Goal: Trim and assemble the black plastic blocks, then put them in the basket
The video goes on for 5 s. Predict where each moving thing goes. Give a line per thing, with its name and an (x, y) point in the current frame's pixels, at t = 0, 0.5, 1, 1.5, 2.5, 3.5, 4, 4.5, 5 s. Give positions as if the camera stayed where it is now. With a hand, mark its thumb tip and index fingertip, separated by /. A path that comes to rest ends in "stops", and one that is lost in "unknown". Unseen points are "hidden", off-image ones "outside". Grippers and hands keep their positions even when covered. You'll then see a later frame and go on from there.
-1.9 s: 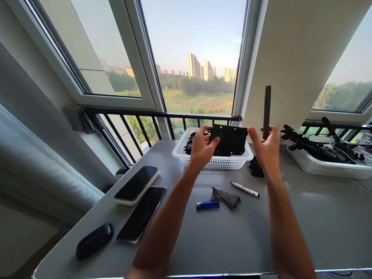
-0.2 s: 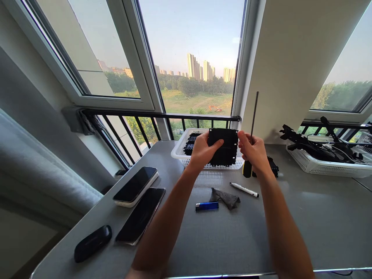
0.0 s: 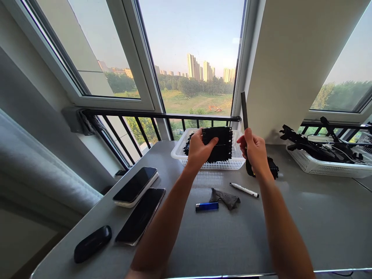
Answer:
black plastic block: (217, 144) (219, 143) (215, 145) (216, 144) (211, 138) (219, 143) (217, 142) stops
metal file with yellow-black handle: (247, 135) (227, 150) (238, 143) (236, 142) (240, 148) (239, 149) (248, 144) (253, 142) (251, 141)
left hand: (220, 139)/(213, 133) (221, 140)/(214, 135) (215, 140)/(208, 134) (216, 140)/(208, 134) (209, 133)/(200, 123) (216, 142)/(208, 132) (215, 140)/(205, 129) (216, 138)/(205, 129) (212, 138)/(202, 128)
right hand: (247, 127)/(239, 145) (221, 142)/(227, 163) (232, 137)/(237, 154) (231, 137)/(236, 156) (224, 148)/(228, 145) (231, 139)/(242, 151) (238, 136)/(251, 149) (245, 134)/(258, 147) (245, 133)/(256, 147)

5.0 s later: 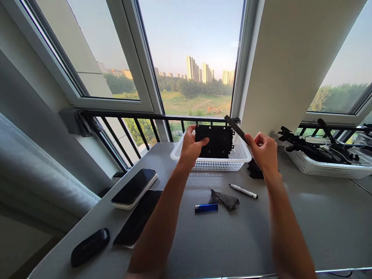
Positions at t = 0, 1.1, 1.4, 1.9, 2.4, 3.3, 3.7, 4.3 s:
black plastic block: (214, 142) (218, 143) (226, 147) (222, 149) (217, 136) (218, 146) stops
metal file with yellow-black handle: (250, 143) (259, 141) (250, 142) (249, 145) (243, 149) (232, 151) (235, 151) (236, 150)
left hand: (211, 139)/(202, 129) (215, 141)/(206, 131) (221, 145)/(215, 134) (221, 141)/(213, 132) (207, 134)/(202, 128) (220, 144)/(216, 135) (217, 143)/(210, 131) (216, 144)/(211, 133)
right hand: (244, 135)/(254, 148) (248, 133)/(255, 139) (233, 139)/(243, 137) (236, 140)/(241, 148) (231, 142)/(234, 147) (224, 144)/(230, 160) (228, 141)/(232, 158) (229, 142)/(234, 158)

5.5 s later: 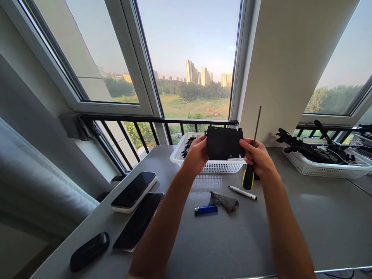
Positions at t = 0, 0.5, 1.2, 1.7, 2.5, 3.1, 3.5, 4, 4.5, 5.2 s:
black plastic block: (224, 143) (226, 142) (222, 134) (220, 132) (212, 136) (214, 137) (216, 138) (224, 133) (224, 140) (210, 145)
metal file with yellow-black handle: (253, 148) (254, 144) (241, 153) (240, 153) (251, 151) (252, 151) (253, 146) (246, 147) (239, 153) (240, 150)
left hand: (211, 135)/(212, 138) (220, 140)/(217, 134) (213, 135)/(207, 133) (212, 134)/(205, 133) (210, 136)/(200, 131) (212, 137)/(201, 132) (214, 137)/(203, 132) (224, 141)/(212, 140) (225, 153)/(219, 148) (212, 144)/(196, 137)
right hand: (239, 141)/(244, 143) (240, 138)/(243, 142) (231, 147)/(243, 161) (231, 147)/(243, 161) (243, 145)/(255, 159) (244, 146)/(258, 157) (240, 141)/(247, 150) (234, 138)/(233, 140) (227, 147)/(224, 140) (234, 145)/(241, 152)

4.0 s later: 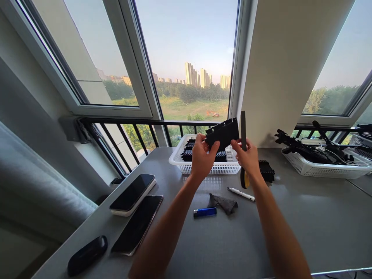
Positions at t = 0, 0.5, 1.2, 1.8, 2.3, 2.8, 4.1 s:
black plastic block: (222, 135) (222, 142) (208, 146) (207, 148) (208, 148) (208, 148) (225, 158)
metal file with yellow-black handle: (244, 149) (237, 155) (238, 151) (243, 157) (246, 156) (249, 157) (245, 150)
left hand: (221, 142)/(210, 142) (223, 155)/(217, 150) (210, 146)/(194, 139) (206, 147)/(188, 137) (207, 147)/(189, 138) (209, 147)/(188, 138) (223, 155)/(211, 146)
right hand: (232, 140)/(232, 141) (225, 149)/(222, 142) (231, 147)/(239, 154) (236, 154)/(249, 162) (239, 154)/(252, 161) (243, 154)/(256, 162) (228, 151)/(237, 156)

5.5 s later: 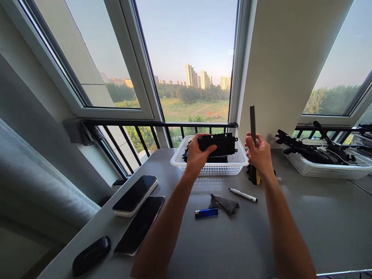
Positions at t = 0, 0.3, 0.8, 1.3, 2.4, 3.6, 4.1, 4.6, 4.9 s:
black plastic block: (217, 145) (218, 145) (217, 148) (218, 148) (214, 146) (219, 153) (206, 172) (207, 183) (208, 184)
metal file with yellow-black handle: (255, 145) (251, 148) (242, 156) (246, 156) (246, 156) (251, 171) (244, 210) (246, 217) (246, 218)
left hand: (218, 146)/(210, 137) (215, 147)/(210, 140) (214, 151)/(212, 145) (215, 151)/(212, 145) (211, 150)/(205, 142) (209, 149)/(211, 144) (195, 168)/(206, 162) (191, 172)/(212, 169) (195, 174)/(213, 170)
right hand: (248, 137)/(247, 137) (250, 140)/(253, 157) (233, 152)/(243, 164) (236, 152)/(247, 165) (241, 152)/(257, 164) (227, 162)/(229, 157) (241, 202)/(236, 194) (240, 205)/(235, 197) (239, 204)/(233, 197)

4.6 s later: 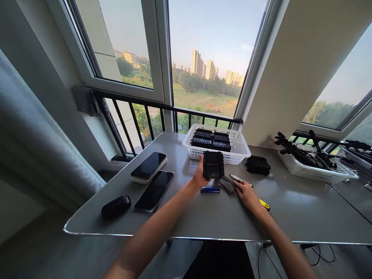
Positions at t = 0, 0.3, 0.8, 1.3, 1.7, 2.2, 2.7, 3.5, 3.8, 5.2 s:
black plastic block: (213, 165) (214, 166) (211, 165) (210, 165) (210, 166) (213, 169) (218, 171) stops
small grey cloth: (227, 185) (227, 185) (222, 184) (223, 172) (230, 174) (234, 171) (232, 172) (231, 166) (226, 166) (231, 164)
left hand: (201, 154)/(219, 154) (204, 156)/(219, 156) (202, 155)/(217, 154) (200, 155)/(216, 154) (200, 156)/(215, 155) (204, 158)/(219, 158) (209, 160)/(223, 161) (212, 162)/(224, 161) stops
right hand: (236, 188)/(233, 182) (236, 187)/(232, 182) (222, 185)/(218, 183) (224, 171)/(222, 172) (231, 170)/(228, 167) (236, 167)/(233, 166) (232, 168)/(230, 167) (232, 169)/(228, 162) (229, 173)/(224, 164) (233, 171)/(229, 162)

